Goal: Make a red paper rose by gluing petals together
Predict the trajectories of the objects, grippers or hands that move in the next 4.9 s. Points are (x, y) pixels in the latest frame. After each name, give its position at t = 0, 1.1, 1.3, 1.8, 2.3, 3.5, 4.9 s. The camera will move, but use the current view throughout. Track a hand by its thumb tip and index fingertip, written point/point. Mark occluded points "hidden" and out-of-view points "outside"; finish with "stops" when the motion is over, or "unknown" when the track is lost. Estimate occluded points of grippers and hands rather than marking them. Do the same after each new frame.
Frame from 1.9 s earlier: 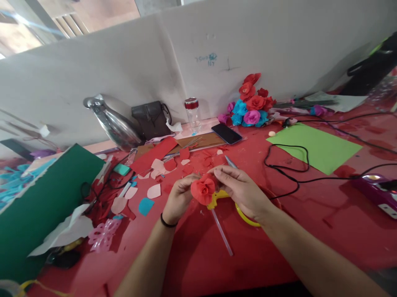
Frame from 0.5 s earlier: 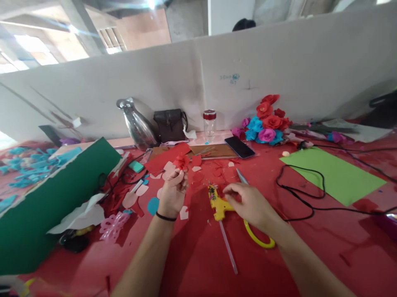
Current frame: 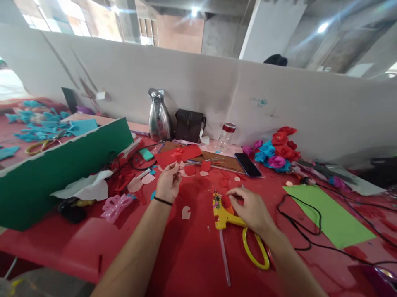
red paper rose: (178, 154) (209, 167) (216, 174) (216, 179) (216, 179) (206, 171) (209, 177)
red paper petal: hidden (220, 187) (223, 188) (225, 198) (225, 198) (227, 190) (222, 192)
left hand: (181, 164)/(177, 165) (214, 183)/(208, 179) (222, 193)/(214, 187) (224, 198)/(218, 191) (222, 197)/(217, 193) (221, 194)/(218, 186) (224, 196)/(222, 197)
right hand: (230, 195)/(224, 196) (224, 188)/(226, 188) (227, 191)/(227, 191) (232, 192)/(229, 194) (231, 194)/(231, 197) (236, 189)/(237, 192) (226, 198)/(223, 195)

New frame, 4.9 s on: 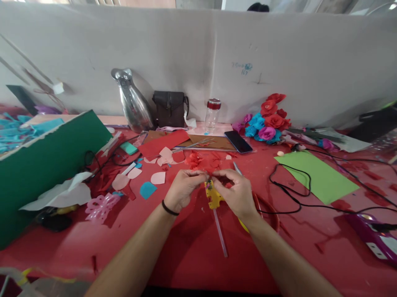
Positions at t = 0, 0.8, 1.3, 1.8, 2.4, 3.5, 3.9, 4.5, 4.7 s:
red paper rose: (194, 161) (195, 161) (191, 158) (163, 150) (183, 157) (193, 164) (196, 166) stops
red paper petal: (209, 174) (211, 175) (212, 174) (214, 173) (218, 183) (198, 184) (199, 184) stops
yellow hot glue gun: (213, 196) (213, 196) (213, 196) (213, 196) (214, 194) (223, 184) (221, 188) (224, 183) (224, 183)
left hand: (212, 178)/(210, 180) (212, 179)/(209, 181) (207, 175)/(204, 178) (179, 161)/(175, 160) (200, 171)/(194, 171) (198, 180)/(201, 178) (198, 185)/(200, 181) stops
right hand: (214, 180)/(211, 177) (216, 179)/(214, 179) (217, 177)/(216, 177) (221, 173)/(222, 174) (221, 193)/(215, 183) (220, 194)/(222, 197) (218, 196)/(220, 200) (220, 191)/(217, 189) (220, 190)/(216, 187)

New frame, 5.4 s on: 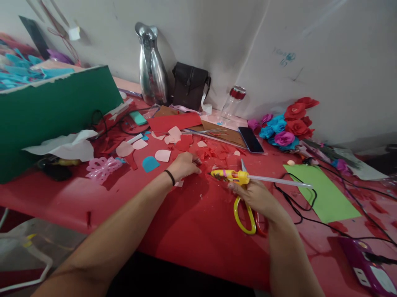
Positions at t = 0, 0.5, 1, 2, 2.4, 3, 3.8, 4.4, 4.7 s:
red paper rose: (203, 154) (204, 154) (204, 154) (218, 152) (214, 145) (219, 151) (218, 154) stops
red paper petal: (204, 169) (204, 170) (204, 170) (215, 167) (239, 156) (237, 156) (242, 154) (237, 155) (237, 158)
yellow hot glue gun: (234, 177) (225, 179) (233, 179) (252, 191) (260, 196) stops
left hand: (199, 172)/(200, 168) (199, 172)/(201, 168) (199, 172)/(200, 168) (215, 168)/(210, 166) (216, 155)/(209, 158) (221, 164)/(220, 165) (218, 165)/(219, 166) (216, 164)/(217, 163) (217, 165)/(219, 167)
right hand: (227, 181)/(225, 185) (220, 185)/(218, 187) (228, 184)/(225, 186) (221, 165)/(216, 168) (244, 156)/(240, 162) (242, 156)/(238, 160) (246, 156)/(237, 161) (238, 161)/(234, 164) (241, 166)/(239, 160)

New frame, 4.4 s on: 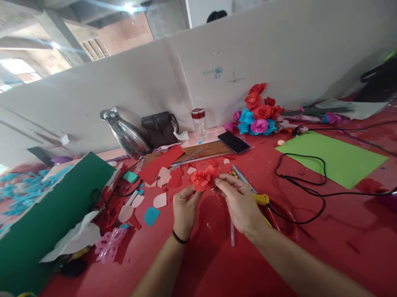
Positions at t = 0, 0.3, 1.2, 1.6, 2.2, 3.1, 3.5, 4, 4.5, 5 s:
red paper petal: (212, 175) (212, 178) (215, 185) (215, 186) (214, 177) (218, 184) (215, 181) (215, 182) (213, 182) hidden
left hand: (203, 188)/(206, 186) (205, 190)/(208, 190) (201, 192)/(207, 198) (200, 193)/(206, 199) (207, 189)/(208, 191) (202, 189)/(196, 187) (208, 191)/(204, 190) (207, 190)/(205, 190) (204, 190)/(204, 188) (204, 191)/(209, 192)
right hand: (214, 181)/(213, 185) (218, 184)/(214, 179) (206, 190)/(206, 192) (206, 190)/(206, 193) (217, 172)/(215, 181) (217, 173)/(221, 180) (215, 175)/(219, 183) (220, 179)/(219, 180) (207, 190)/(206, 186) (206, 188)/(208, 192)

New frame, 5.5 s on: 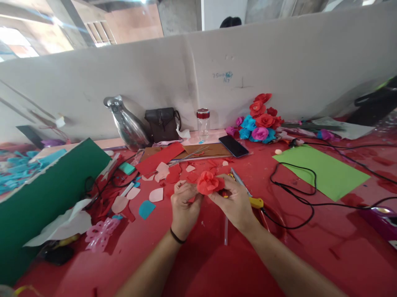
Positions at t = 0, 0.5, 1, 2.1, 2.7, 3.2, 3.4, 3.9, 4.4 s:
red paper rose: (208, 181) (204, 180) (198, 172) (203, 178) (208, 184) (206, 180) (205, 177) (206, 173) (210, 176)
left hand: (203, 190)/(210, 197) (203, 189)/(204, 193) (205, 188)/(198, 187) (197, 185)/(199, 182) (205, 188)/(206, 187) (207, 188)/(205, 187) (206, 188)/(204, 187) (209, 188)/(209, 188) (204, 192)/(210, 193)
right hand: (207, 190)/(207, 193) (212, 193)/(206, 190) (208, 185)/(208, 184) (220, 174)/(215, 181) (213, 186)/(215, 189) (215, 191)/(212, 183) (214, 191)/(209, 184) (210, 183)/(209, 182) (209, 185)/(211, 184)

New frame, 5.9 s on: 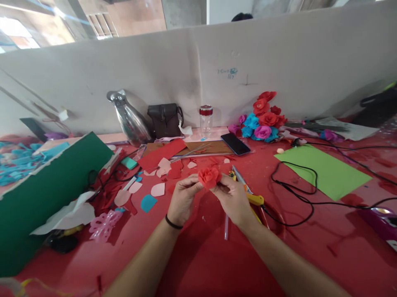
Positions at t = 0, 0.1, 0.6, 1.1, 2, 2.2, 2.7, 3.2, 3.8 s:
red paper rose: (208, 177) (208, 177) (207, 179) (206, 185) (203, 179) (205, 179) (206, 182) (204, 178) (207, 187)
left hand: (207, 184)/(206, 182) (207, 183)/(206, 182) (204, 188)/(203, 178) (205, 188)/(204, 184) (203, 185)/(200, 178) (204, 184)/(201, 178) (204, 187)/(202, 182) (203, 184)/(200, 176) (205, 191)/(202, 185)
right hand: (205, 184)/(202, 180) (205, 185)/(201, 182) (208, 185)/(204, 187) (215, 178)/(212, 181) (216, 178)/(214, 181) (214, 178)/(213, 180) (214, 178)/(211, 182) (218, 176)/(215, 179) (219, 177)/(215, 183)

